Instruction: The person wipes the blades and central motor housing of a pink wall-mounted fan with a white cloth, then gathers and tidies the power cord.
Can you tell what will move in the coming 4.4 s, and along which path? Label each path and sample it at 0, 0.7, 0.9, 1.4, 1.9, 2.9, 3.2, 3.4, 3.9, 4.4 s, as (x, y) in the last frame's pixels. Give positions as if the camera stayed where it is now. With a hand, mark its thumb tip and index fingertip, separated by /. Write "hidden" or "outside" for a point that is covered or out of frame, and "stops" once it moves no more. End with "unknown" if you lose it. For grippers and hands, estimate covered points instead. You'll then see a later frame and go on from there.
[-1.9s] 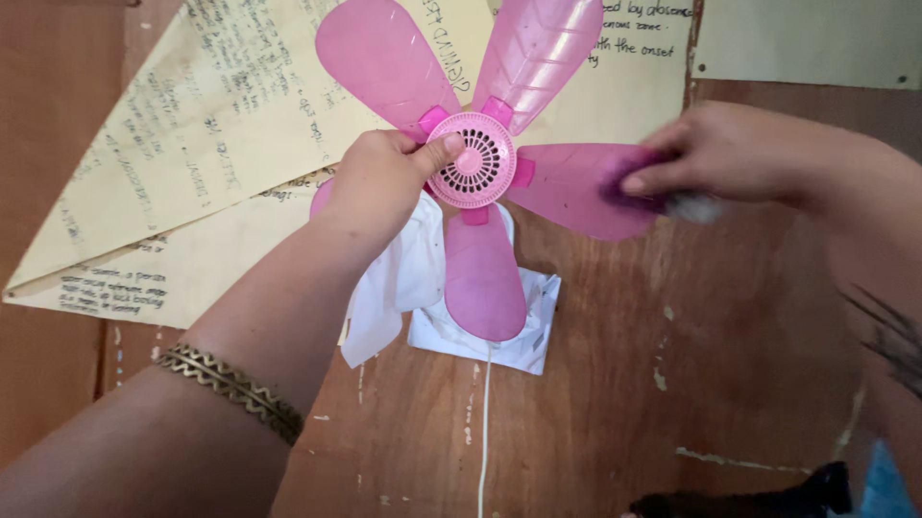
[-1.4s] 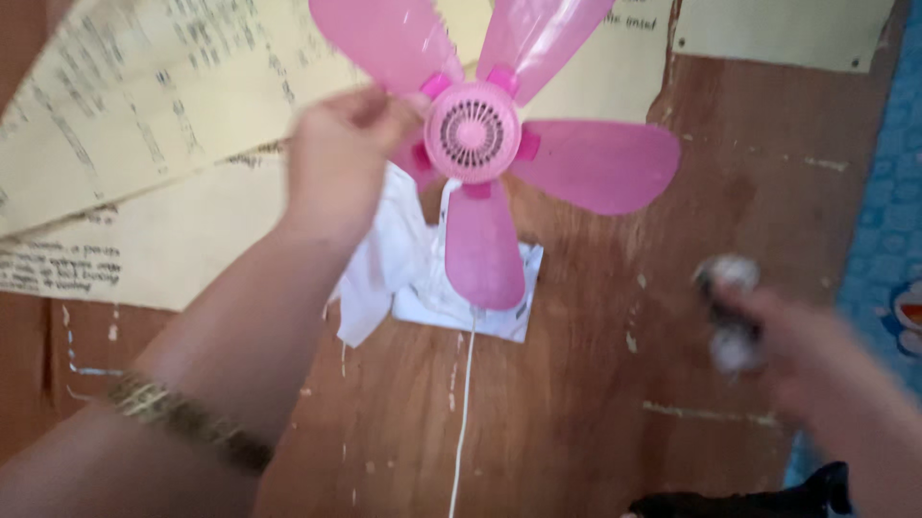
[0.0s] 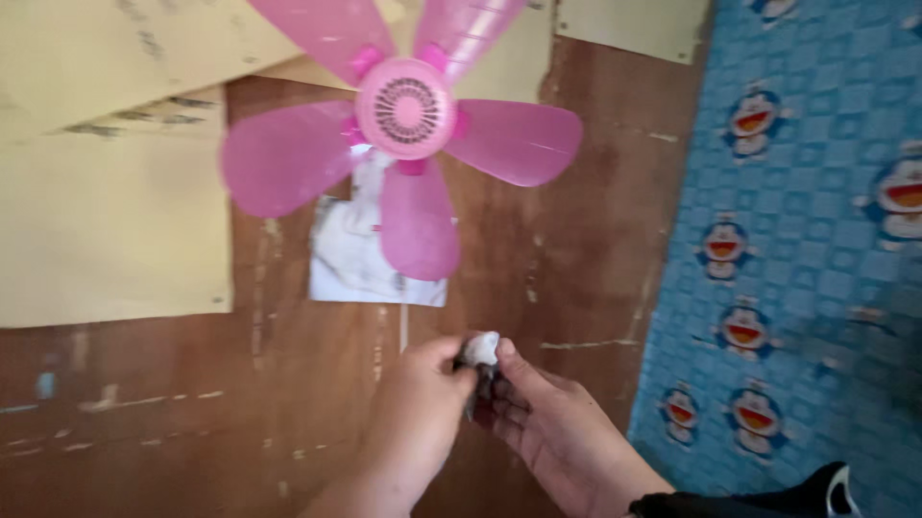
pink five-blade fan: (406, 108) (406, 108) (406, 108) (406, 108) (406, 108) (406, 108) (406, 108) (406, 108) (544, 37) (494, 33)
crumpled dirty gray wipe: (480, 363) (646, 370) (824, 374) outside hidden hidden hidden hidden hidden hidden
white cloth: hidden (616, 479) (725, 469) outside outside (921, 428) (681, 364) (617, 358) outside outside
left hand: (473, 367)/(466, 346) (653, 379)/(642, 357) (813, 377)/(799, 334) outside outside outside (665, 245)/(650, 240) (591, 197)/(581, 211) (486, 66)/(428, 116) (475, 27)/(466, 74)
right hand: (511, 351)/(481, 363) (699, 369)/(662, 369) (833, 367)/(810, 363) outside unknown

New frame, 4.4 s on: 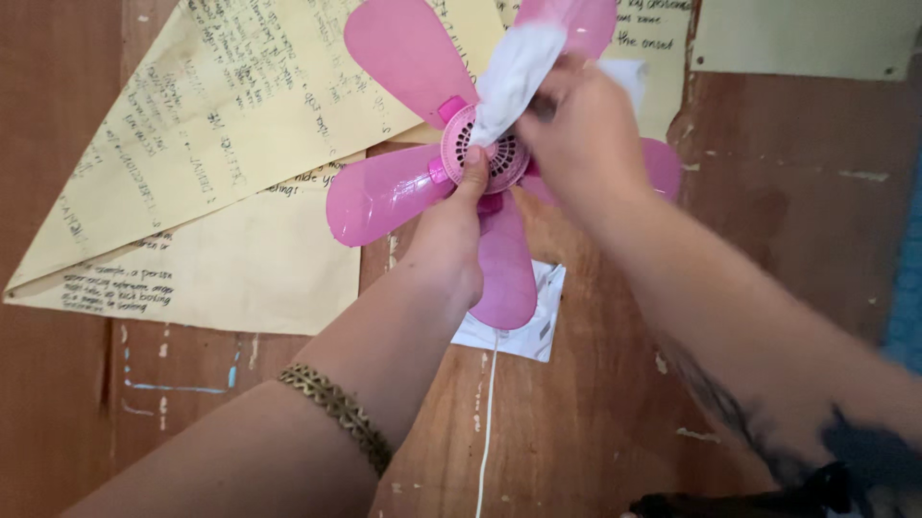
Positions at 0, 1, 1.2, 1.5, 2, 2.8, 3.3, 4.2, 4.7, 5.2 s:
white cloth: (521, 75) (530, 34) (503, 73) (535, 51) outside (562, 51) (594, 99) (549, 206) (630, 238) (622, 178)
left hand: (478, 146)/(497, 170) (474, 146)/(479, 179) (477, 147)/(481, 171) (472, 151)/(486, 169) (474, 147)/(478, 173) (474, 149)/(477, 149) (472, 148)/(479, 160) (469, 150)/(474, 160) (466, 151)/(466, 166) (475, 151)/(471, 172)
right hand: (519, 111)/(513, 89) (535, 64)/(544, 42) (539, 87)/(540, 64) (556, 73)/(554, 59) outside (577, 96)/(575, 94) outside/(568, 38) (530, 160)/(538, 164) (620, 200)/(632, 195) (642, 147)/(653, 122)

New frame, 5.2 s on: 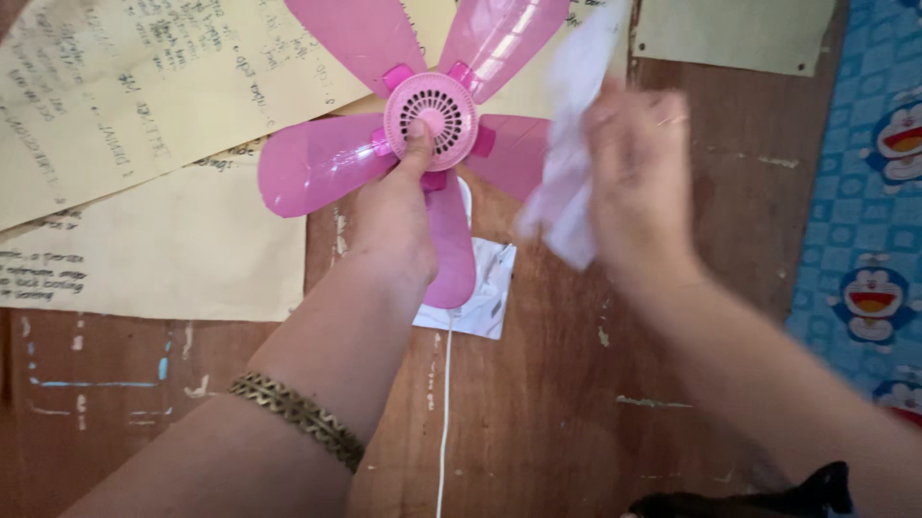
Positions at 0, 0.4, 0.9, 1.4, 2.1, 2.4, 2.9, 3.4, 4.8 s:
white cloth: (571, 151) (496, 150) (526, 195) (541, 167) (690, 216) (561, 184) (494, 265) (482, 218) (544, 289)
left hand: (420, 126)/(419, 150) (422, 126)/(432, 144) (412, 128)/(429, 142) (402, 132)/(429, 152) (402, 131)/(417, 137) (407, 129)/(424, 145) (420, 138)/(446, 164) (412, 134)/(443, 152) (408, 130)/(417, 145)
right hand: (588, 118)/(599, 92) (488, 179)/(497, 157) (541, 190)/(551, 172) (555, 139)/(515, 129) (666, 179)/(648, 169) (591, 167)/(601, 147) (484, 234)/(480, 225) (472, 183)/(455, 178) (526, 254)/(535, 271)

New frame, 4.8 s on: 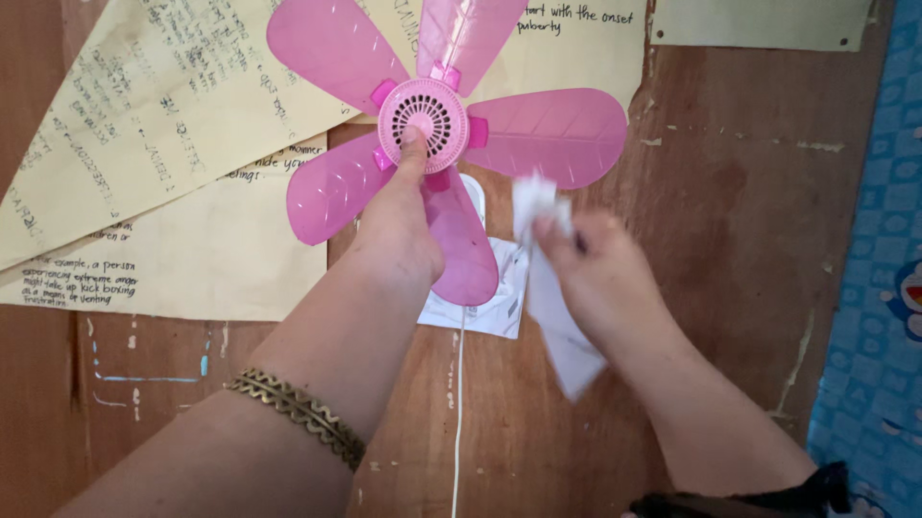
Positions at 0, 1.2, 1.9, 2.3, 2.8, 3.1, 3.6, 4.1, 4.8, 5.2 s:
white cloth: (550, 281) (499, 255) (469, 257) (460, 263) (441, 208) (493, 308) (492, 242) (506, 326) (497, 338) (517, 244)
left hand: (411, 127)/(424, 141) (428, 137)/(447, 156) (417, 136)/(430, 152) (417, 134)/(431, 150) (404, 127)/(434, 147) (413, 142)/(430, 164) (412, 131)/(456, 159) (420, 133)/(441, 142) (418, 140)/(435, 155) (421, 145)/(451, 163)
right hand: (530, 245)/(543, 262) (492, 201)/(488, 191) (472, 262)/(478, 244) (451, 274)/(450, 254) (435, 221)/(420, 205) (498, 303)/(493, 291) (472, 192)/(451, 176) (492, 279)/(468, 287) (496, 287)/(480, 295) (527, 210)/(515, 193)

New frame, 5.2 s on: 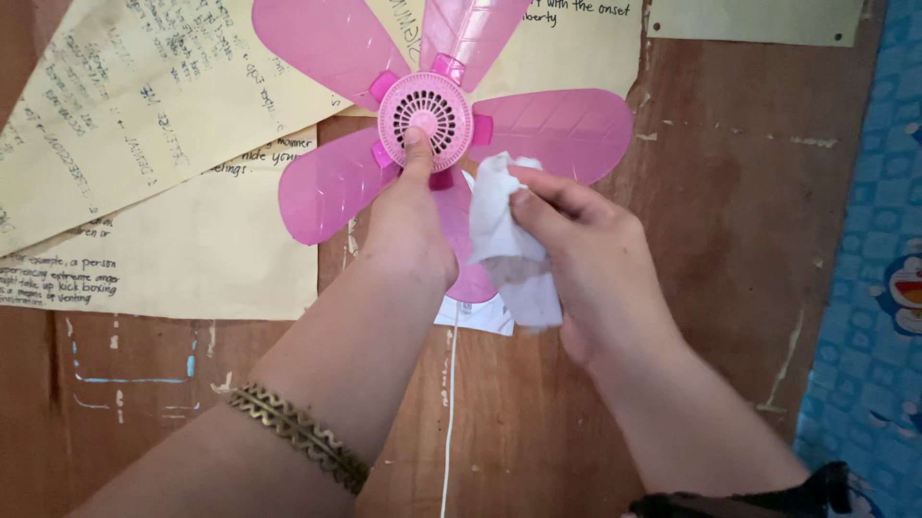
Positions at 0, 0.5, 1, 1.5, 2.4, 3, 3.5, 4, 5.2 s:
pink five-blade fan: (425, 122) (439, 118) (444, 116) (423, 113) (449, 117) (443, 104) (447, 119) (441, 110) (404, 69)
white cloth: (509, 237) (512, 226) (454, 219) (372, 187) (395, 199) (283, 146) (289, 186) (290, 177) outside
left hand: (409, 132)/(441, 152) (289, 178)/(341, 172) (329, 212)/(346, 211) (329, 199)/(343, 202) (329, 200)/(339, 201) (305, 179)/(323, 174) (293, 180)/(320, 174) (279, 153)/(308, 152) outside
right hand: (519, 201)/(507, 184) (526, 207)/(536, 178) (464, 208)/(475, 182) (375, 179)/(403, 164) (407, 170)/(418, 178) (317, 155)/(303, 135) (314, 187)/(290, 176) (323, 178)/(290, 168) outside

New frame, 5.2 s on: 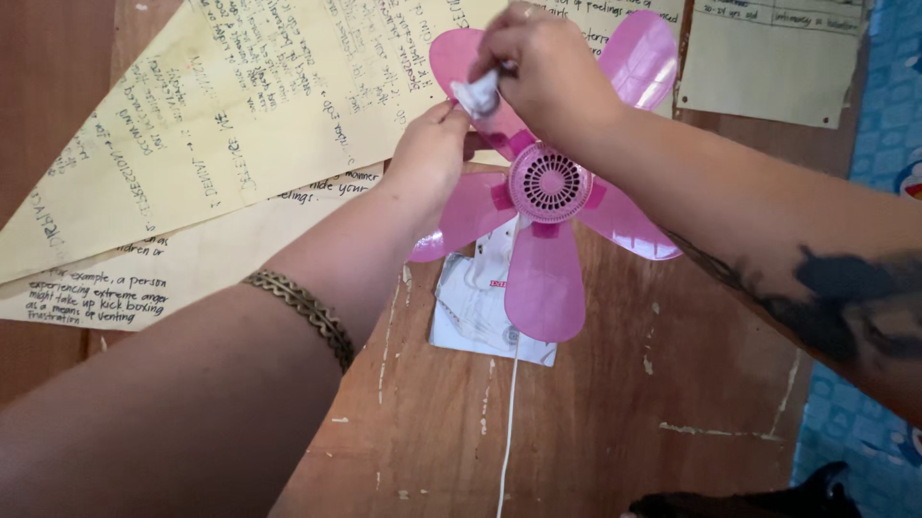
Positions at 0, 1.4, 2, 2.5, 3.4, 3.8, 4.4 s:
pink five-blade fan: (550, 183) (532, 189) (552, 204) (549, 195) (546, 193) (542, 193) (539, 179)
white cloth: (478, 94) (501, 156) (512, 64) (536, 83) (573, 113) (582, 81) (615, 153)
left hand: (460, 112)/(487, 118) (442, 118)/(460, 113) (488, 224)/(489, 214) (553, 190)/(493, 155) (557, 197)/(478, 122) (552, 198)/(476, 115) (544, 186)/(470, 97)
right hand: (503, 74)/(477, 68) (522, 141)/(509, 132) (531, 46)/(547, 51) unknown

